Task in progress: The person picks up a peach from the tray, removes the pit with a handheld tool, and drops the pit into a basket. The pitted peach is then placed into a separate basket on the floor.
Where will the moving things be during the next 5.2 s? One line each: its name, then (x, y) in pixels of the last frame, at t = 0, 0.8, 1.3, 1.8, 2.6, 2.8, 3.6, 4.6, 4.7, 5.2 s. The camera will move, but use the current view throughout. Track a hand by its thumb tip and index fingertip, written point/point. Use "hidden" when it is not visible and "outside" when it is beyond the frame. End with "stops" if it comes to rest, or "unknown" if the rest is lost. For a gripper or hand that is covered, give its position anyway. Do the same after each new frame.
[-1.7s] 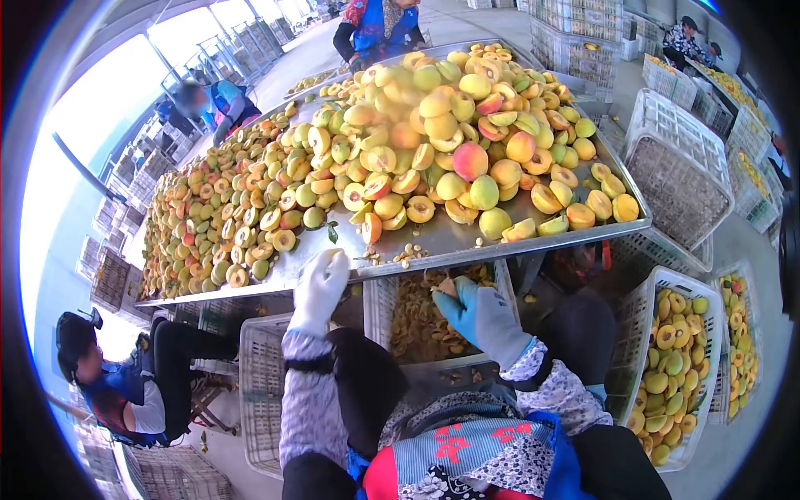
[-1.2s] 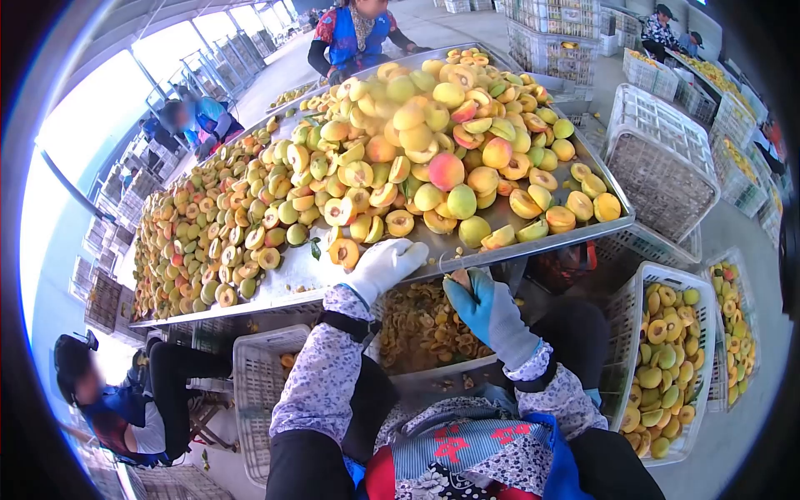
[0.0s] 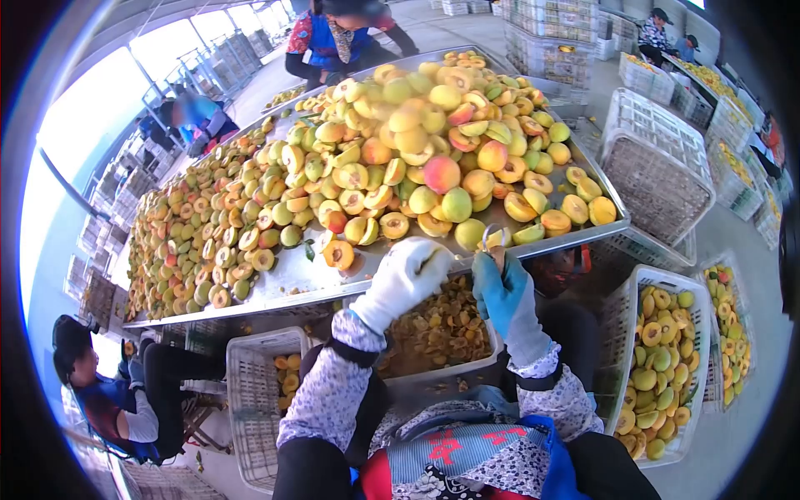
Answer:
metal loop pitting tool: (495, 251) (408, 281) (379, 321) (377, 333) (378, 342) (378, 344) (410, 312) (388, 321) (387, 323) (396, 322)
orange peach half: (338, 254) (335, 253) (355, 312) (360, 324) (374, 328) (373, 327) hidden hidden hidden hidden
pale yellow peach half: (329, 212) (329, 212) (329, 212) (329, 212) (329, 212) (329, 212) (330, 223) (375, 306) (374, 310) (378, 315)
left hand: (445, 265)/(444, 258) (338, 242)/(335, 234) (324, 294)/(354, 278) (330, 299)/(359, 298) (351, 292)/(387, 310) (353, 287)/(372, 305) (366, 242)/(362, 211) (352, 283)/(373, 275) (353, 286)/(374, 278) (346, 289)/(377, 291)
right hand: (476, 259)/(479, 276) (404, 292)/(413, 289) (373, 334)/(385, 324) (374, 348)/(386, 338) (376, 344)/(383, 377) (380, 359)/(393, 375) (405, 320)/(417, 318) (381, 333)/(393, 330) (380, 336)/(395, 331) (373, 339)/(386, 369)

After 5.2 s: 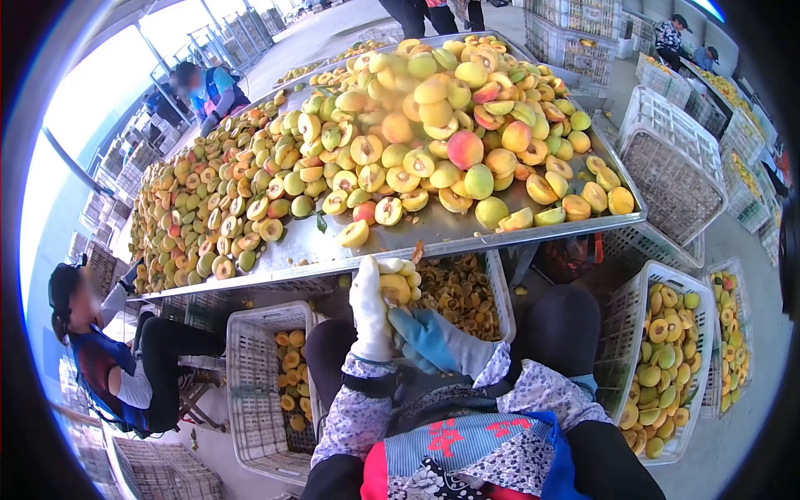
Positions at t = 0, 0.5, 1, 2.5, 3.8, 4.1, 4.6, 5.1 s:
metal loop pitting tool: (411, 297) (419, 296) (426, 295) (407, 289) (391, 314) (388, 322) (415, 298) (433, 275)
pale yellow peach half: (394, 290) (406, 293) (331, 303) hidden hidden hidden hidden hidden
yellow peach half: (355, 234) (355, 234) (355, 234) (393, 274) (397, 299) (392, 301) (273, 285) hidden
left hand: (363, 259)/(395, 263) (377, 255)/(410, 266) (307, 278)/(328, 271) (355, 255)/(393, 240) (368, 261)/(405, 276) (366, 263)/(408, 280) (288, 274)/(288, 271) (407, 213)/(403, 201)
right hand: (390, 313)/(401, 347) (406, 308)/(410, 346) (424, 309)/(437, 310) (403, 301)/(411, 298) (391, 322)/(402, 354) (395, 331)/(398, 363) (411, 313)/(417, 317) (423, 290)/(428, 293)

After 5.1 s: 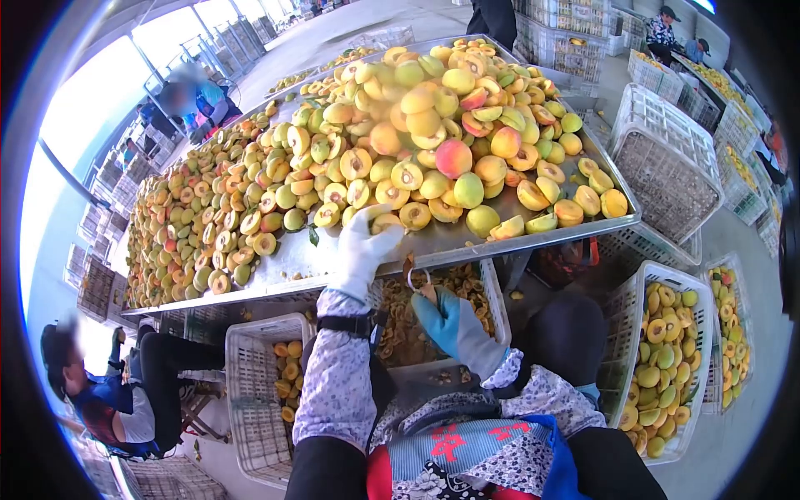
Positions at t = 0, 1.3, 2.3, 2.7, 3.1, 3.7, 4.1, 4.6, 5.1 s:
metal loop pitting tool: (424, 287) (402, 321) hidden hidden (435, 318) (423, 302) (418, 288) (404, 303) (392, 317)
pale peach half with dark pit: (385, 226) (389, 311) (393, 321) (394, 320) (298, 315) hidden hidden hidden hidden
red-blushed peach half: (367, 235) (367, 235) (367, 235) (367, 235) (367, 235) (385, 217) (364, 253) (385, 314) (391, 317)
left hand: (397, 226)/(393, 213) (356, 278)/(394, 283) (380, 282)/(413, 289) (380, 280)/(414, 283) (282, 298)/(291, 294) (401, 227)/(381, 214) (339, 240)/(356, 221) (355, 277)/(379, 258) (363, 273)/(375, 262)
right hand: (414, 303)/(419, 305) (393, 330)/(400, 331) (389, 343)/(397, 373) (392, 344)/(399, 373) (430, 327)/(443, 325) (418, 313)/(430, 309) (413, 304)/(420, 302) (394, 316)/(401, 319) (389, 325)/(405, 366)

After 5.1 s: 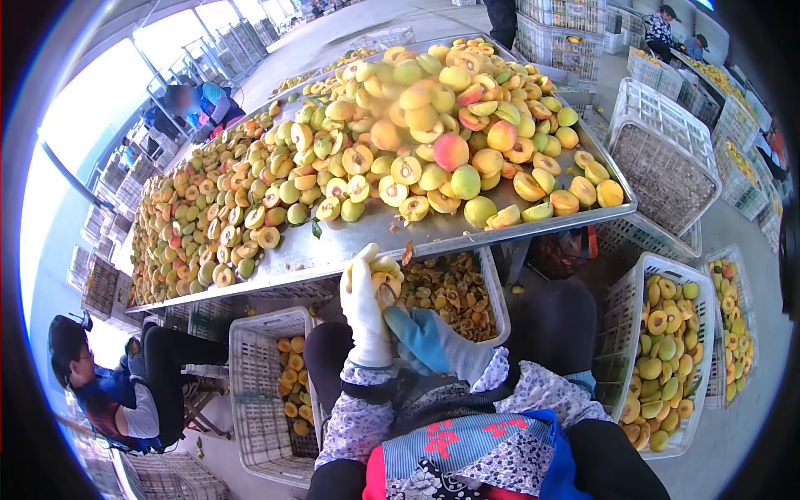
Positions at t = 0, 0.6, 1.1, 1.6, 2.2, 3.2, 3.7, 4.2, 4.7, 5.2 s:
metal loop pitting tool: (390, 301) (398, 306) (397, 317) (413, 311) (429, 305) (400, 247) (393, 281) (391, 297) (392, 301) (391, 310)
red-blushed peach half: (385, 287) (384, 292) (386, 299) (392, 301) (313, 301) hidden hidden hidden hidden hidden
yellow-green peach half: (329, 209) (329, 209) (329, 209) (329, 209) (329, 209) (362, 237) (374, 265) (377, 281) (377, 287) (379, 292)
left hand: (363, 259)/(374, 249) (358, 269)/(368, 250) (356, 267)/(377, 254) (378, 268)/(402, 265) (287, 274)/(306, 261) (361, 240)/(360, 214) (335, 246)/(366, 232) (342, 253)/(375, 258) (340, 260)/(372, 263) (345, 262)/(380, 272)
right hand: (387, 308)/(403, 349) (386, 316)/(392, 330) (383, 331)/(392, 336) (384, 322)/(394, 353) (425, 319)/(438, 313) (391, 264)/(396, 265) (384, 298)/(395, 290) (384, 315)/(392, 306) (385, 316)/(393, 307) (380, 321)/(385, 338)

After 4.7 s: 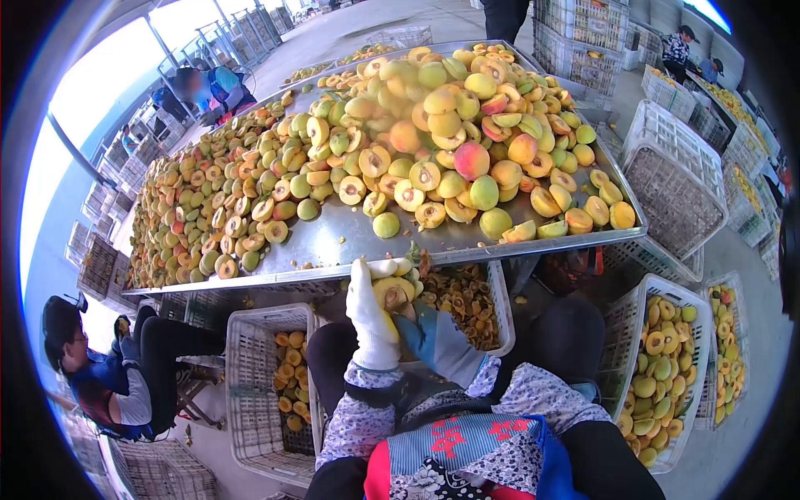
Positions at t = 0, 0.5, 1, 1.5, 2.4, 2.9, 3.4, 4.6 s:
metal loop pitting tool: (405, 309) (403, 317) (401, 320) (418, 299) (438, 280) (417, 288) (414, 306) (432, 316)
yellow-green peach half: (394, 295) (396, 301) (394, 300) (386, 311) hidden hidden hidden hidden
green peach half: (386, 225) (386, 225) (386, 225) (386, 225) (388, 214) (403, 275) (408, 291) (298, 305)
left hand: (356, 265)/(388, 270) (362, 267)/(396, 280) (364, 263)/(396, 278) (365, 278)/(392, 266) (395, 231)/(395, 211) (376, 247)/(410, 247) (377, 259)/(414, 266) (285, 279)/(296, 283)
right hand: (397, 323)/(405, 314) (392, 329)/(394, 345) (399, 350)/(401, 352) (407, 308)/(413, 298) (429, 294)/(437, 292) (411, 304)/(423, 297) (402, 322)/(407, 323) (427, 322)/(441, 321)

